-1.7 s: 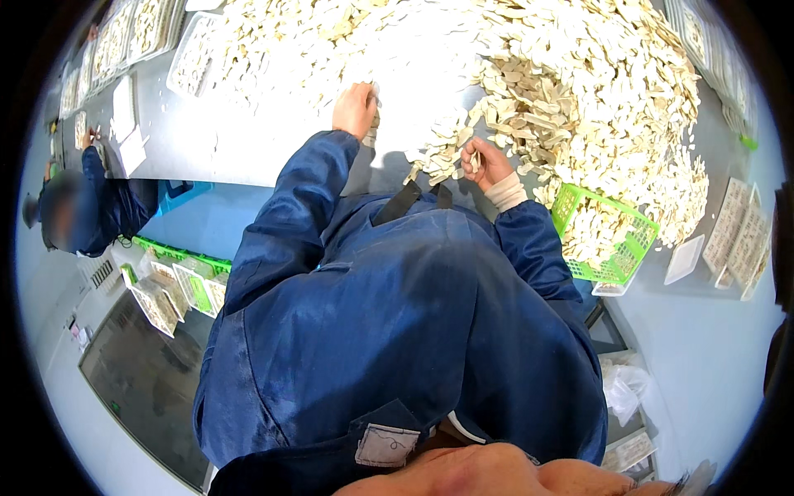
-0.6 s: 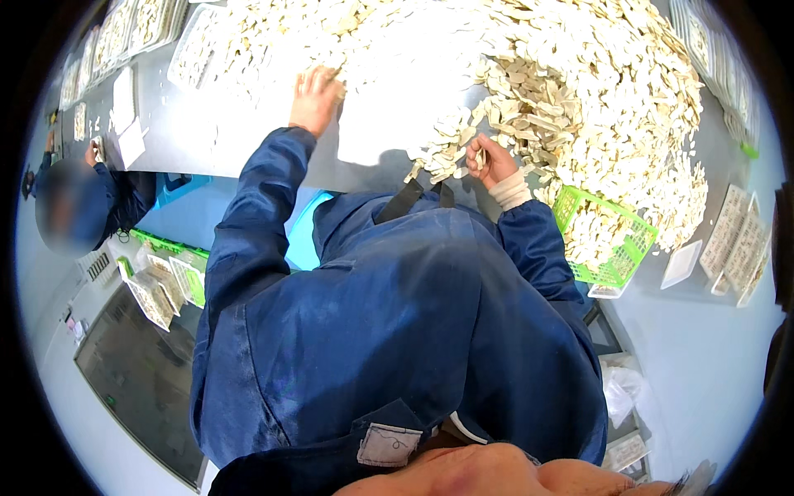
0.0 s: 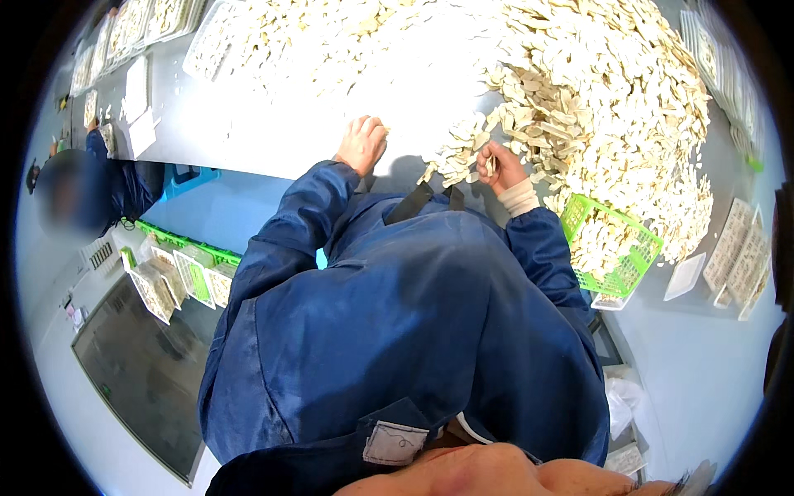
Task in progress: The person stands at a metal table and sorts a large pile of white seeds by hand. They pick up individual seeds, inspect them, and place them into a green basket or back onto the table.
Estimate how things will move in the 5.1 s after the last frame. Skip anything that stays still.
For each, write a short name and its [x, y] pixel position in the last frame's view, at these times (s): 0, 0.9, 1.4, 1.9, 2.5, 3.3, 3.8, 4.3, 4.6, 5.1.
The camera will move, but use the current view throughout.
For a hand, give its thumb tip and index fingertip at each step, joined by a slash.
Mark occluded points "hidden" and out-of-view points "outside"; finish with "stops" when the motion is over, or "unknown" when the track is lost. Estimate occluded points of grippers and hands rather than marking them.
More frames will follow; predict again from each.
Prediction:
handful of white seeds: [490, 165] [491, 183] [491, 165] [504, 171] [498, 167] [455, 144] [484, 166] stops
small cluster of white seeds: [458, 153] [458, 153] [462, 146] [412, 88] hidden hidden hidden hidden hidden hidden
left hand: [381, 138]/[384, 129] [391, 121]/[390, 116] [453, 167]/[461, 158] [405, 111]/[415, 96] [436, 185]/[443, 180] [424, 112]/[434, 92] [364, 75]/[369, 63] [408, 85]/[414, 76] [407, 82]/[409, 75] [409, 83]/[402, 74]
right hand: [494, 143]/[488, 155] [490, 162]/[484, 169] [496, 145]/[488, 155] [508, 151]/[502, 160] [501, 147]/[496, 156] [454, 129]/[443, 128] [484, 151]/[472, 149] stops

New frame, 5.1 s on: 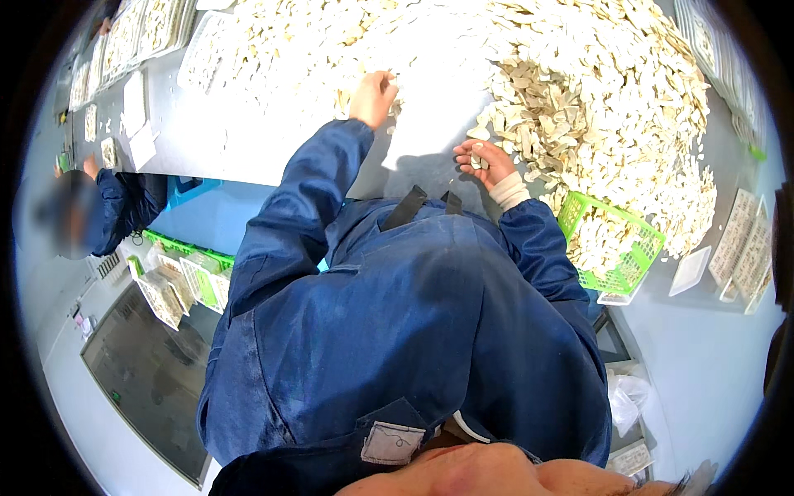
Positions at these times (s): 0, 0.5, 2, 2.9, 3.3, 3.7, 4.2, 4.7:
left hand: [398, 88]/[391, 78] [442, 113]/[437, 105] [449, 152]/[450, 142] [402, 100]/[401, 94] [396, 99]/[392, 97] [404, 97]/[404, 77] [391, 84]/[393, 71] [449, 93]/[451, 83]
right hand: [477, 146]/[466, 145] [485, 144]/[469, 145] [479, 146]/[463, 153] [480, 148]/[469, 154] [477, 141]/[462, 146] [474, 129]/[458, 137] [483, 138]/[473, 145] [486, 138]/[476, 145]

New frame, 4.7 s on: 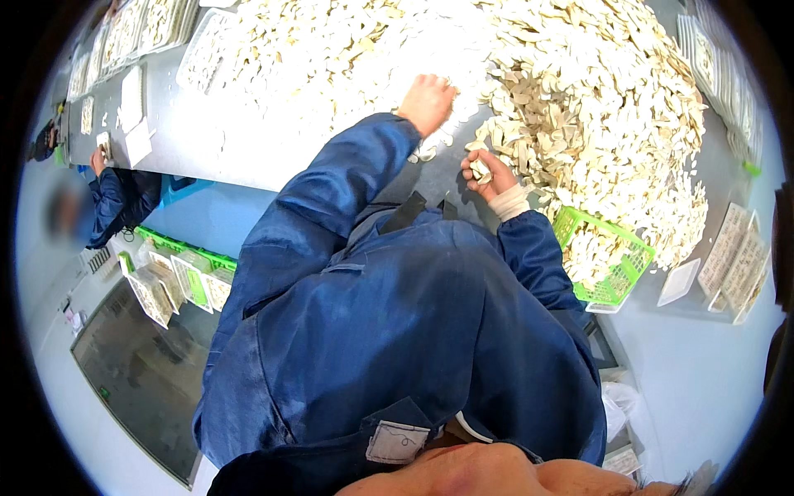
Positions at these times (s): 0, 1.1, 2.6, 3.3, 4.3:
handful of white seeds: [480, 171] [486, 176] [482, 156] [487, 156] [489, 165]
single white seed: hidden hidden [392, 160] [392, 160] [409, 165]
left hand: [449, 105]/[452, 96] [380, 126]/[386, 116] [408, 70]/[417, 62] [400, 66]/[406, 59] [426, 176]/[426, 174]
right hand: [483, 152]/[473, 158] [491, 156]/[481, 164] [488, 136]/[477, 144] [491, 136]/[480, 144] [493, 141]/[483, 150]

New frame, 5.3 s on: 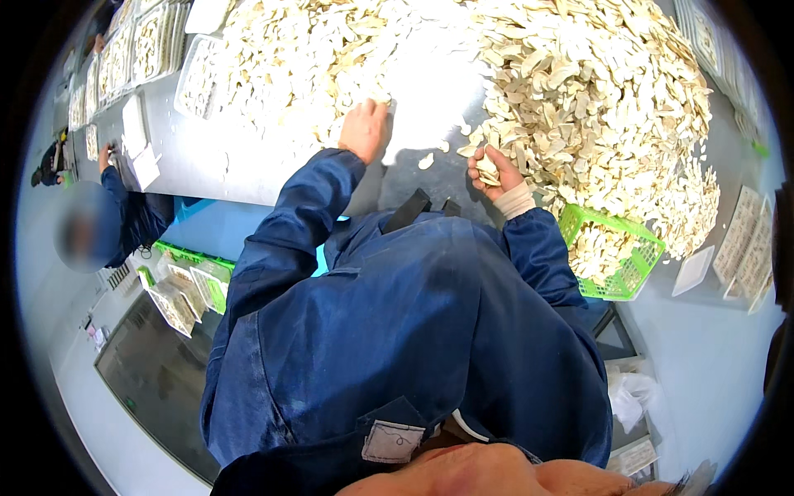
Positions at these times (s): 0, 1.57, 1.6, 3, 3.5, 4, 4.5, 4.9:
left hand: [382, 119]/[386, 108] [406, 98]/[407, 93] [406, 98]/[407, 93] [407, 150]/[406, 143] [338, 32]/[332, 26] [344, 29]/[338, 27] [330, 38]/[329, 40] [357, 30]/[359, 29]
right hand: [491, 147]/[481, 157] [489, 149]/[473, 154] [491, 150]/[475, 155] [477, 147]/[465, 157] [487, 147]/[476, 157] [481, 139]/[472, 147] [480, 145]/[470, 153] unknown

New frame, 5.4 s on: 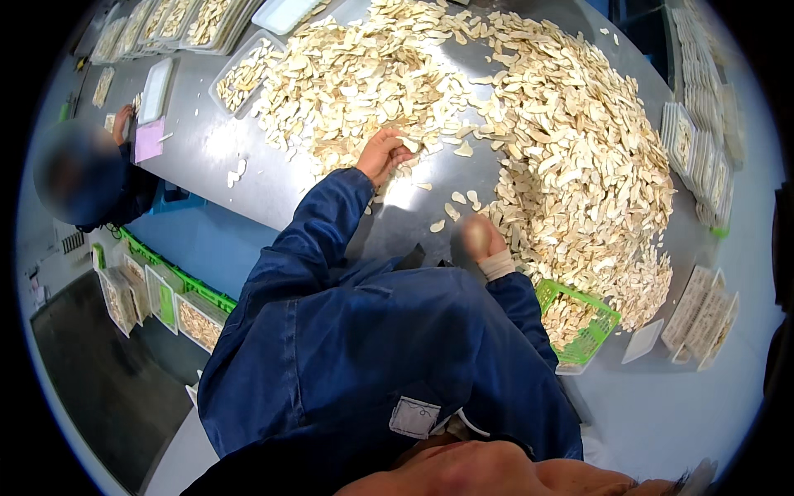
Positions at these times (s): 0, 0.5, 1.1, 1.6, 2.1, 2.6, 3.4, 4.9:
long white seed: [404, 140] [394, 147] hidden hidden [422, 183] [397, 179] hidden hidden
left hand: [401, 140]/[403, 135] [379, 120]/[414, 121] [408, 123]/[405, 121] [391, 99]/[387, 95] [435, 189]/[439, 184] [385, 149]/[419, 154] [335, 114]/[356, 108] [404, 145]/[407, 140]
right hand: [483, 216]/[473, 221] [486, 218]/[475, 222] [477, 210]/[463, 214] [483, 214]/[469, 217] [479, 209]/[460, 211] [481, 220]/[469, 227] [483, 220]/[473, 228] [592, 311]/[597, 305]

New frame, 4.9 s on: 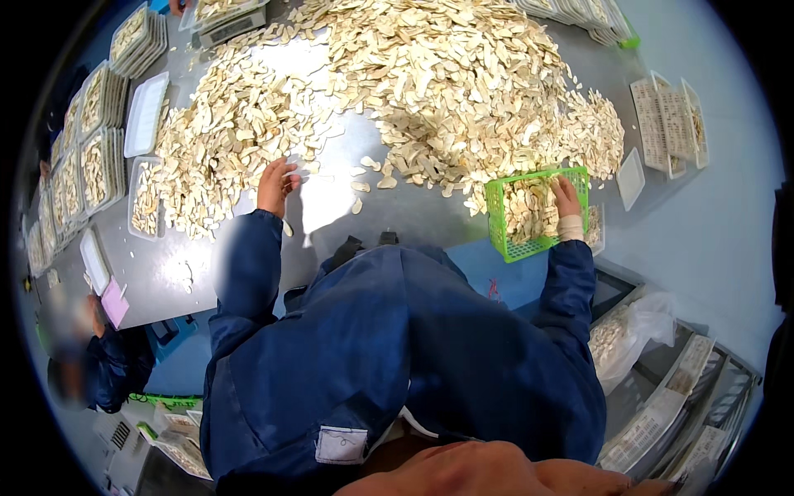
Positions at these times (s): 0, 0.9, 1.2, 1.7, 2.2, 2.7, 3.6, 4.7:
left hand: [283, 165]/[285, 160] [321, 207]/[325, 202] [327, 206]/[331, 201] [324, 201]/[328, 197] [344, 167]/[343, 144] [306, 223]/[293, 207] [310, 224]/[297, 209] [321, 202]/[315, 197]
right hand: [552, 181]/[554, 173] [392, 142]/[387, 127] [404, 122]/[401, 109] [380, 172]/[375, 162] [364, 165]/[355, 154] [395, 145]/[390, 141] [345, 174]/[336, 161] [367, 199]/[361, 192]

